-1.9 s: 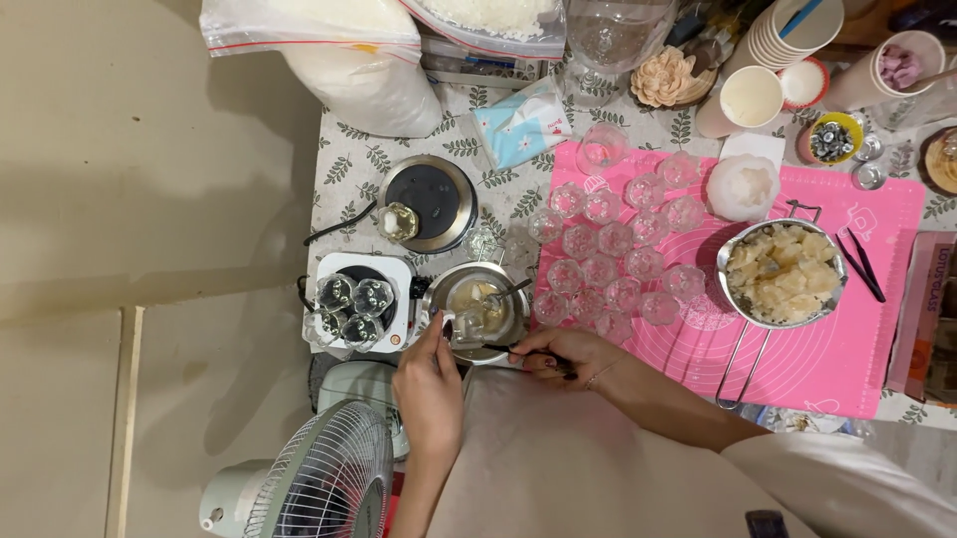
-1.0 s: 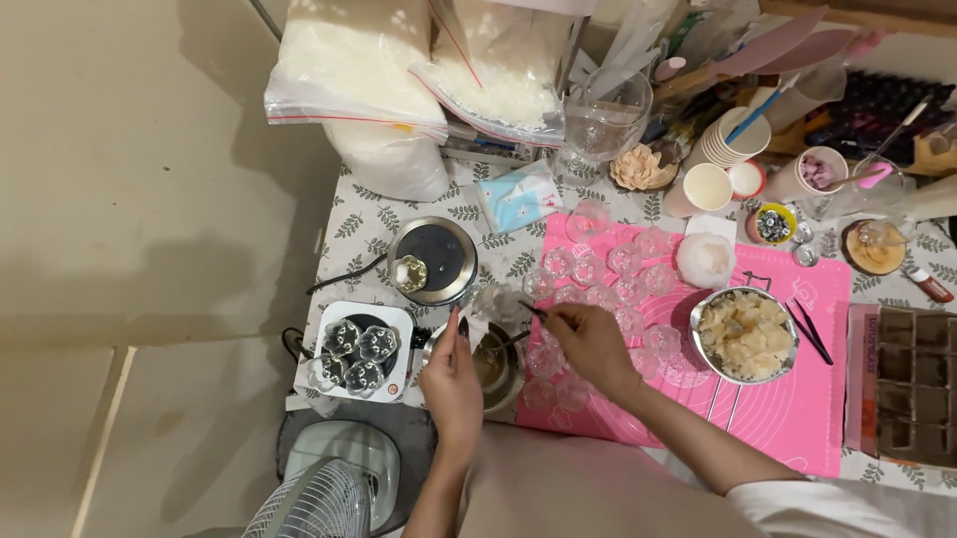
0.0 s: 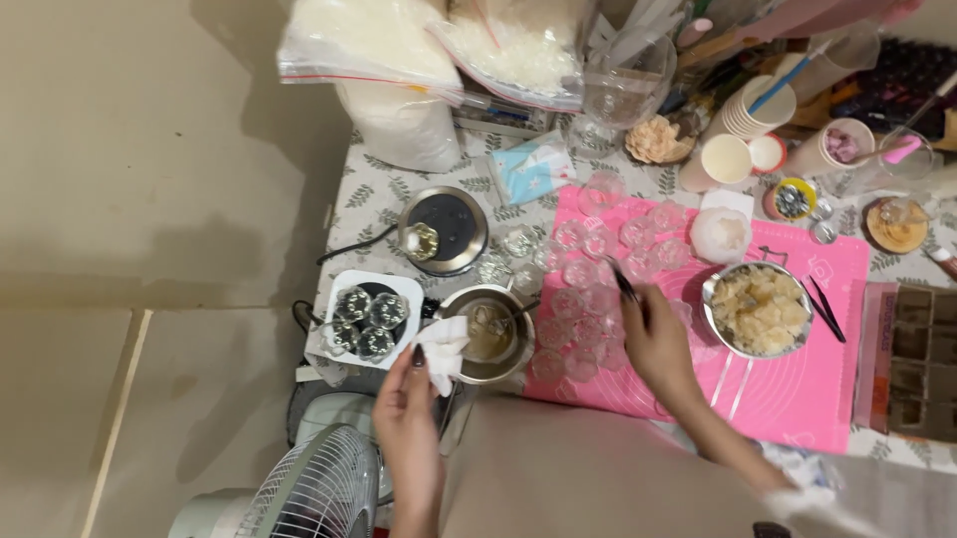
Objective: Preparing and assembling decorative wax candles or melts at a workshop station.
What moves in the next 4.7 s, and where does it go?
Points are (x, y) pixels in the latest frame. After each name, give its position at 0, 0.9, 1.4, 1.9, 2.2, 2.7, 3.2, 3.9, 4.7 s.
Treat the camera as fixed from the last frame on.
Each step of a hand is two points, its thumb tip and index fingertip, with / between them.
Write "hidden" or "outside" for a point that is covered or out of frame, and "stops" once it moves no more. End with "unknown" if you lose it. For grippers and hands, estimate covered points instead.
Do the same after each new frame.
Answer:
black tweezers: (624, 282) (661, 369) stops
crumpled white tissue: (443, 350) (433, 365) (404, 380) (404, 375) (407, 377) (410, 375) (438, 363) (444, 371) (484, 325)
small metal spoon: (517, 312) (517, 312) (487, 335) (478, 337) (485, 357) (498, 337) (537, 244) (526, 236) (525, 244)
left hand: (419, 369)/(416, 345) (409, 380)/(409, 357) (381, 397)/(381, 373) (379, 391)/(380, 367) (381, 391)/(384, 366) (386, 388)/(390, 365) (413, 380)/(410, 356) (422, 384)/(421, 361) (458, 337)/(458, 308)
right hand: (627, 302)/(626, 297) (581, 348)/(598, 314) (494, 344)/(488, 330) (491, 347)/(478, 333) (504, 384)/(486, 361) (536, 330)/(517, 330) (559, 234)/(546, 237) (539, 225)/(532, 228) (541, 240)/(536, 235)

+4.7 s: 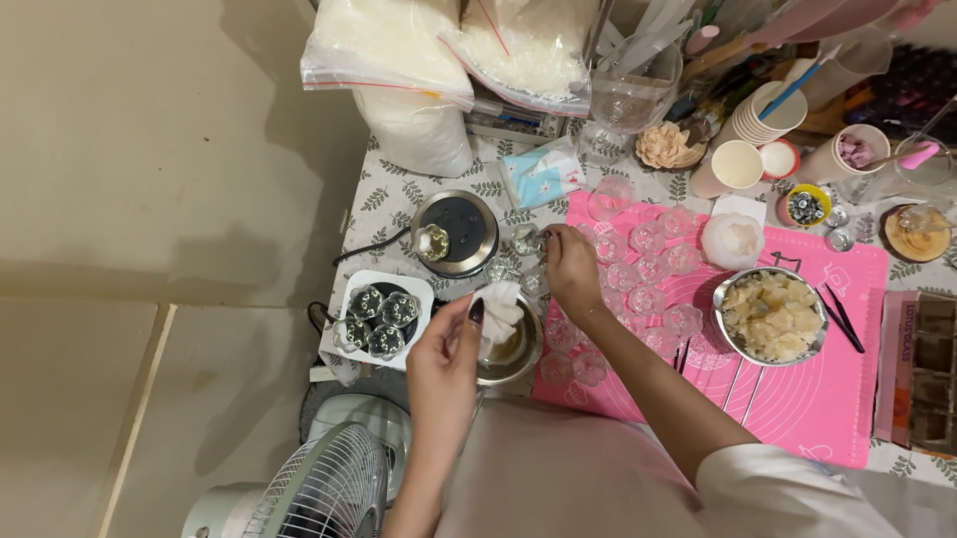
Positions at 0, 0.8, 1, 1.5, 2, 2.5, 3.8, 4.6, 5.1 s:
crumpled white tissue: (498, 314) (484, 364) (476, 364) (402, 363) (423, 360) (414, 354) (498, 465) (426, 422) (421, 409)
small metal spoon: (538, 236) (535, 236) (535, 235) (508, 334) (515, 358) (521, 360) (536, 327) (539, 316) (543, 301)
left hand: (473, 324)/(473, 298) (464, 373)/(464, 351) (458, 375)/(458, 351) (380, 374)/(379, 355) (402, 372)/(402, 352) (391, 364)/(394, 344) (507, 484)/(512, 435) (425, 402)/(440, 394) (441, 400)/(441, 402)
right hand: (554, 235)/(549, 231) (567, 236)/(552, 233) (571, 236)/(557, 233) (538, 356)/(523, 336) (540, 395)/(525, 374) (552, 385)/(537, 362) (585, 319)/(563, 323) (590, 308)/(566, 312) (597, 303)/(571, 300)

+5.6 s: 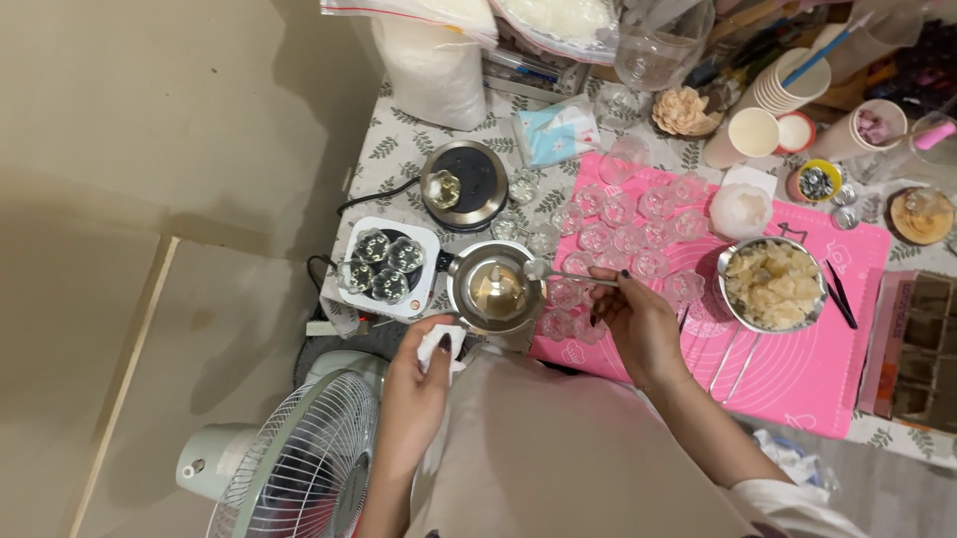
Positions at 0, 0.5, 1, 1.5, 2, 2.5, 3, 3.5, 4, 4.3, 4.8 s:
black tweezers: (682, 320) (682, 320) (682, 320) (668, 329) (646, 343) (518, 212) (489, 201) (486, 191) (484, 184) (491, 185) (545, 284)
crumpled white tissue: (441, 347) (544, 388) (542, 395) (451, 370) (435, 367) hidden hidden hidden hidden hidden hidden
small metal spoon: (564, 275) (554, 299) (528, 313) (470, 319) (458, 305) (411, 257) (419, 218) (419, 226) (414, 234) (413, 244) (469, 320)
small flower-shaped glass cup: (443, 188) (443, 188) (443, 188) (443, 188) (443, 188) (443, 188) (448, 183) (451, 183) (445, 183) (447, 185) (502, 292)
left hand: (449, 346)/(451, 320) (557, 359)/(559, 383) (550, 341)/(564, 344) (477, 352)/(488, 350) (455, 346)/(457, 342) (410, 302)/(410, 294) (423, 252)/(428, 261) (420, 265)/(423, 268) (418, 275)/(420, 274) (417, 283)/(421, 282) (461, 347)/(462, 347)
right hand: (627, 275)/(594, 273) (606, 310)/(580, 297) (610, 352)/(595, 327) (652, 345)/(675, 337) (639, 358)/(654, 355) (522, 223)/(523, 199) (492, 209)/(505, 205) (490, 198)/(501, 192) (493, 190)/(497, 183) (498, 190)/(498, 184) (559, 286)/(558, 281)

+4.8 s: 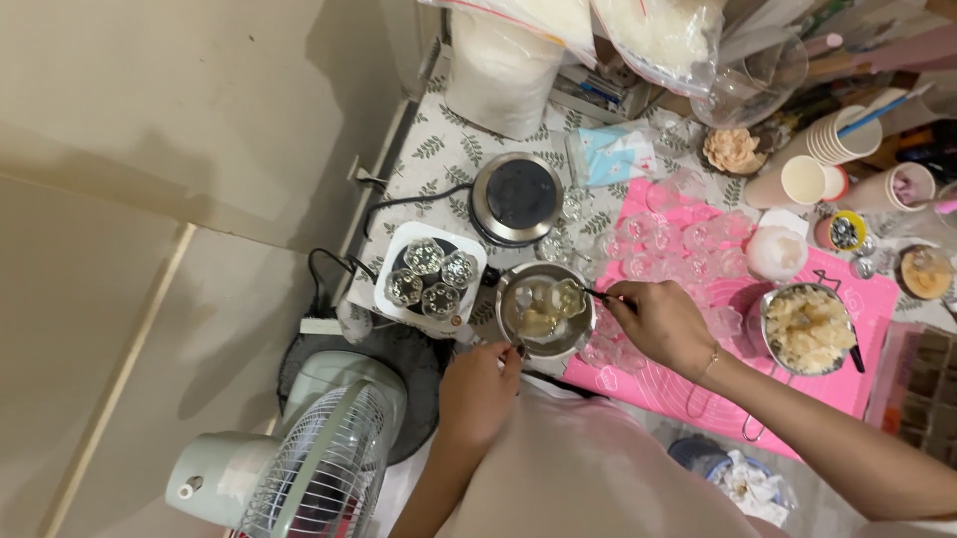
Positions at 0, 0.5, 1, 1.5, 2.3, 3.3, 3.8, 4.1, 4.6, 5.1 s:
black tweezers: (606, 296) (585, 329) (598, 344) (593, 360) (576, 376) (586, 376) (613, 320) (656, 222) (642, 211) (655, 306)
small metal spoon: (523, 323) (517, 335) (508, 332) (502, 327) (509, 345) (521, 344) (516, 337) (519, 328) (512, 317) (525, 324)
small flower-shaped glass cup: (567, 299) (540, 330) (531, 335) (529, 329) (521, 334) (532, 326) (575, 291) (618, 209) (610, 212) (610, 212)
left hand: (515, 350)/(510, 349) (514, 365)/(510, 371) (505, 357)/(499, 363) (498, 356)/(492, 359) (502, 371)/(493, 371) (511, 375)/(500, 375) (509, 368)/(502, 369) (512, 360)/(505, 360) (509, 353)/(504, 353) (516, 358)/(511, 355)
right hand: (614, 299)/(612, 294) (592, 326)/(592, 335) (585, 344)/(585, 352) (580, 355)/(574, 360) (556, 367)/(550, 375) (569, 367)/(560, 375) (621, 331)/(612, 338) (663, 230)/(658, 230) (643, 217)/(652, 223) (657, 324)/(653, 310)

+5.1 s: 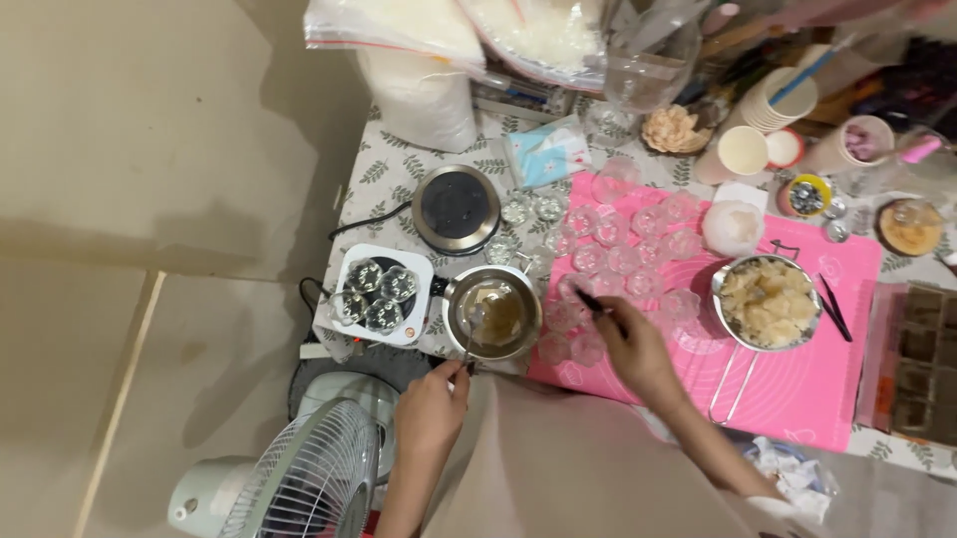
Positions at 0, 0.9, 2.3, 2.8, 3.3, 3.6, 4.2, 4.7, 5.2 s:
black tweezers: (592, 302) (625, 323) (611, 327) (587, 347) (540, 334) (541, 342) (603, 300) (663, 305) (664, 314)
crumpled white tissue: hidden hidden hidden (483, 334) (518, 321) (511, 327) (575, 331) (632, 331) (635, 340)
small metal spoon: (471, 336) (461, 340) (488, 330) (516, 325) hidden hidden hidden (488, 343) (491, 337)
left hand: (462, 371)/(461, 368) (449, 363)/(435, 372) (472, 349)/(440, 372) (471, 340)/(472, 316) (501, 334)/(509, 298) (509, 333)/(513, 301) (553, 381)/(511, 320) (480, 382)/(463, 382) (471, 391)/(454, 401)
right hand: (601, 319)/(598, 305) (634, 348)/(626, 336) (623, 349)/(612, 339) (593, 362)/(583, 344) (566, 360)/(561, 330) (561, 360)/(553, 342) (588, 327)/(576, 323) (647, 332)/(644, 337) (653, 338)/(644, 340)

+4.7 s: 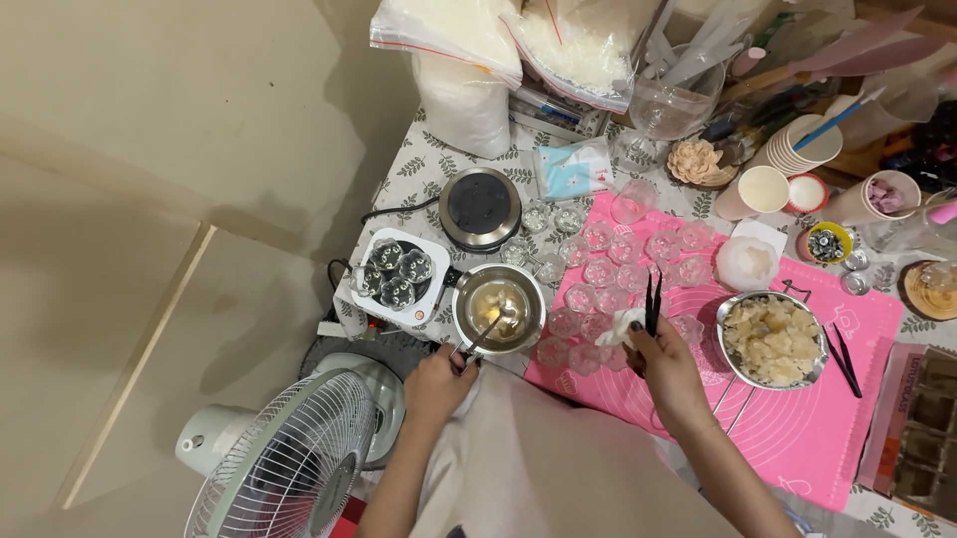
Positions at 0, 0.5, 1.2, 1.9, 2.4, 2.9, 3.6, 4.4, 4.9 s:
small steel melting pot: (499, 308) (492, 303) (482, 200) (479, 193) (495, 198) stops
black tweezers: (652, 306) (654, 318) (643, 322) (621, 313) (606, 309) (551, 304) (570, 306) (567, 314) (574, 318)
crumpled white tissue: (621, 329) (625, 340) (618, 350) (600, 341) (578, 332) (535, 312) (545, 344) (537, 330) (545, 341)
small metal spoon: (484, 332) (486, 321) (481, 227) (479, 218) (495, 222) stops
left hand: (473, 367)/(456, 365) (462, 370)/(445, 377) (479, 270)/(466, 282) (481, 263)/(465, 265) (457, 314)/(466, 301) (513, 325)/(521, 295) (512, 353)/(526, 315) (520, 364)/(531, 311) (528, 372)/(550, 341)
right hand: (635, 330)/(631, 336) (642, 340)/(633, 341) (634, 348)/(624, 351) (615, 338)/(607, 341) (587, 330)/(583, 332) (544, 330)/(535, 342) (554, 331)/(550, 349) (541, 340)/(533, 338) (555, 342)/(542, 348)

